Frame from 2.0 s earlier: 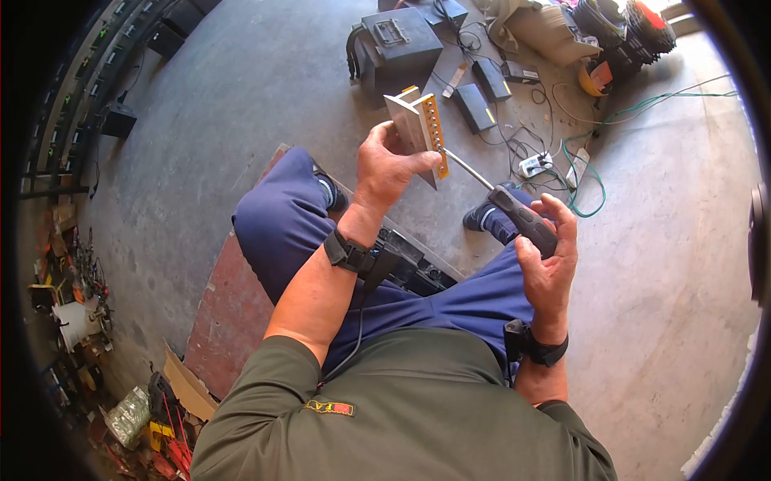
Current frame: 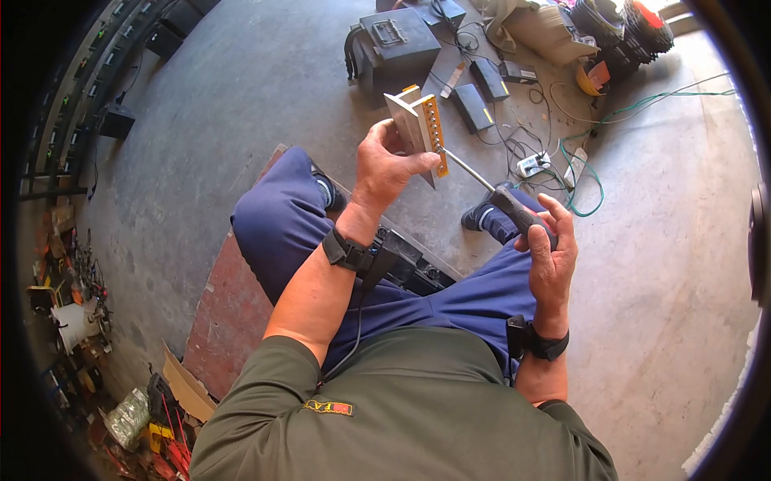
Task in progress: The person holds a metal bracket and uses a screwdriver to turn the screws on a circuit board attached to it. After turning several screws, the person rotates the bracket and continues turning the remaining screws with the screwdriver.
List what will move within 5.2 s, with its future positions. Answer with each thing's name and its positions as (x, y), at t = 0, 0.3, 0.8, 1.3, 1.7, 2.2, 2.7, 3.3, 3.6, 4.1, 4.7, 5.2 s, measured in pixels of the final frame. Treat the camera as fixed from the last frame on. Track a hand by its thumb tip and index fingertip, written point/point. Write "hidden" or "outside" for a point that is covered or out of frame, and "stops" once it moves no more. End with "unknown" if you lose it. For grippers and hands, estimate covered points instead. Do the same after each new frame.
right hand: (523, 232)/(540, 197) (525, 227)/(547, 193) (523, 229)/(541, 197) (525, 227)/(540, 196) (526, 228)/(545, 194) (526, 227)/(542, 196) (523, 227)/(538, 196) (520, 233)/(545, 196) (522, 228)/(543, 194) (511, 238)/(537, 196) (523, 235)/(539, 196) (536, 221)/(550, 191)

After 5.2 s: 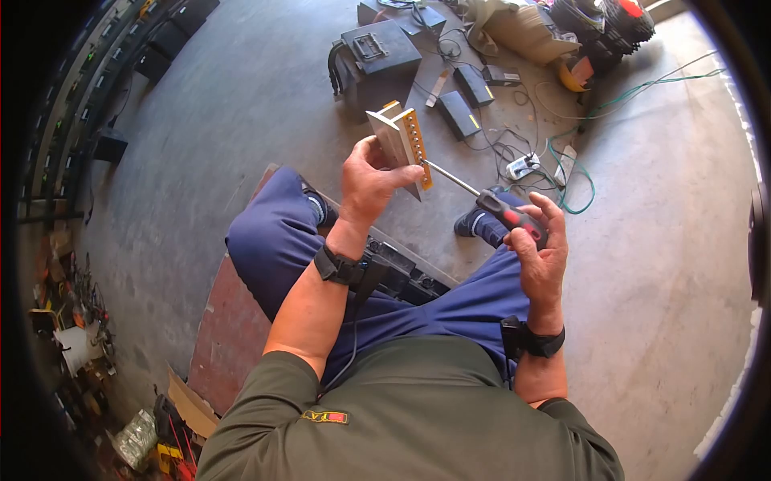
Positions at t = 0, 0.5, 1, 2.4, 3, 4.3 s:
right hand: (520, 225)/(533, 194) (512, 230)/(529, 196) (508, 234)/(522, 199) (515, 228)/(526, 199) (500, 231)/(520, 197) (497, 236)/(502, 213)

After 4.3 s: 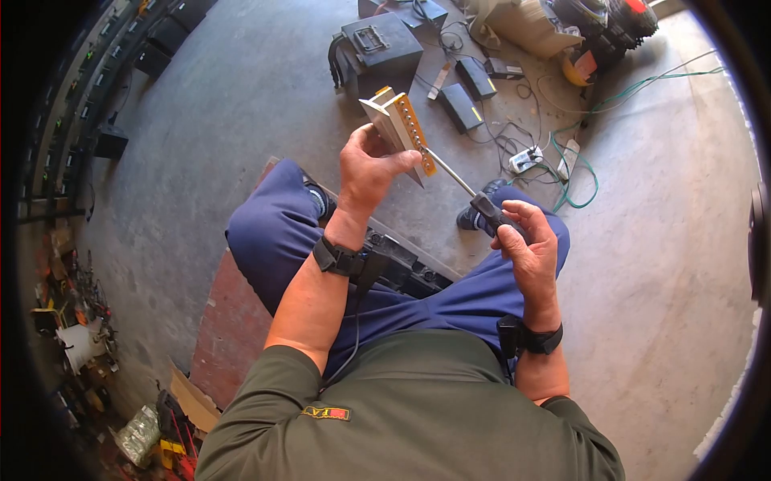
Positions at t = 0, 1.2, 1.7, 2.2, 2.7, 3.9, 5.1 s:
black and red screwdriver: (481, 201) (482, 196) (490, 195) stops
right hand: (500, 227)/(505, 205) (499, 240)/(511, 206) (509, 226)/(529, 197) (516, 227)/(534, 188) (518, 220)/(537, 182) (515, 225)/(530, 191) (517, 219)/(537, 184)

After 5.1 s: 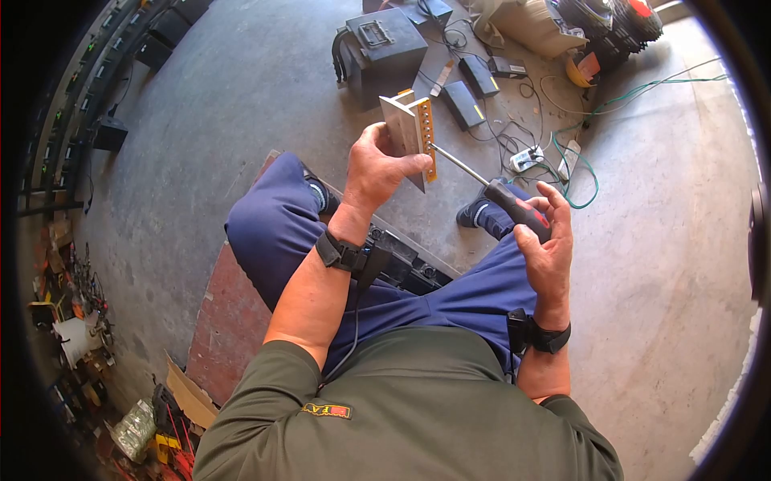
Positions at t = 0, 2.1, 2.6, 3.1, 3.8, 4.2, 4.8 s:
right hand: (521, 218)/(541, 183) (521, 217)/(530, 194) (524, 220)/(534, 196) (527, 215)/(538, 190) (519, 220)/(529, 192) (520, 218)/(532, 191) (525, 218)/(537, 192)

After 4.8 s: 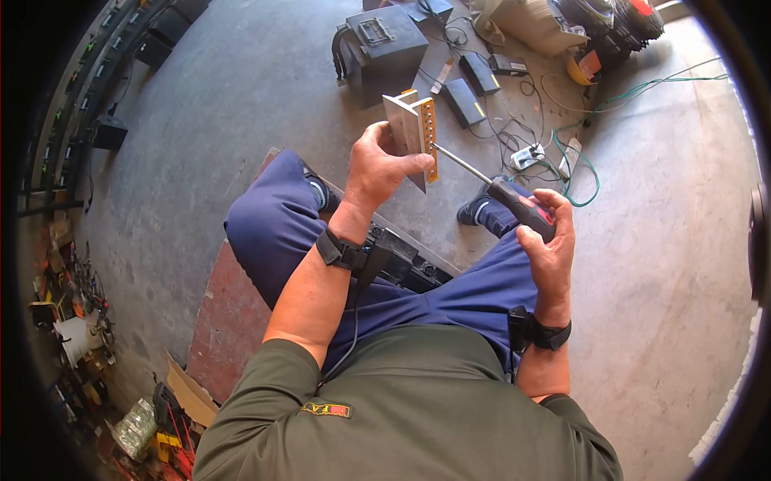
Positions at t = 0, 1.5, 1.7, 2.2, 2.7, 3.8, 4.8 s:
right hand: (526, 217)/(538, 191) (523, 215)/(532, 190) (514, 218)/(527, 192) (524, 213)/(527, 195) (523, 215)/(523, 198) (520, 226)/(527, 199) (535, 211)/(537, 191)

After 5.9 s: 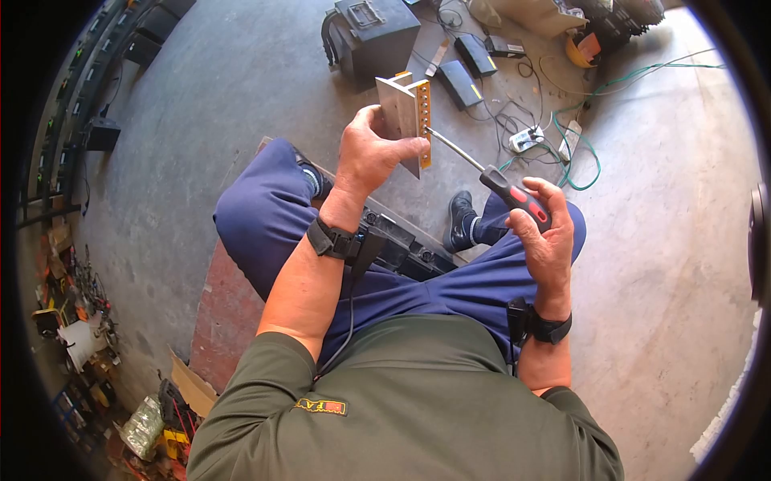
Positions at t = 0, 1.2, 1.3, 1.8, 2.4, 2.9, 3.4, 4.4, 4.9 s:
metal bracket with yellow circuit board: hidden (407, 119) (408, 120) (410, 124) (406, 170) stops
black and red screwdriver: (493, 177) (497, 175) (496, 175) (491, 184) (485, 209) (486, 203) stops
right hand: (517, 206)/(526, 181) (522, 208)/(532, 184) (522, 209)/(532, 185) (508, 226)/(525, 198) (515, 232)/(514, 210) (513, 209)/(510, 198) (510, 206)/(509, 192) (506, 207)/(507, 192) (512, 205)/(510, 191)

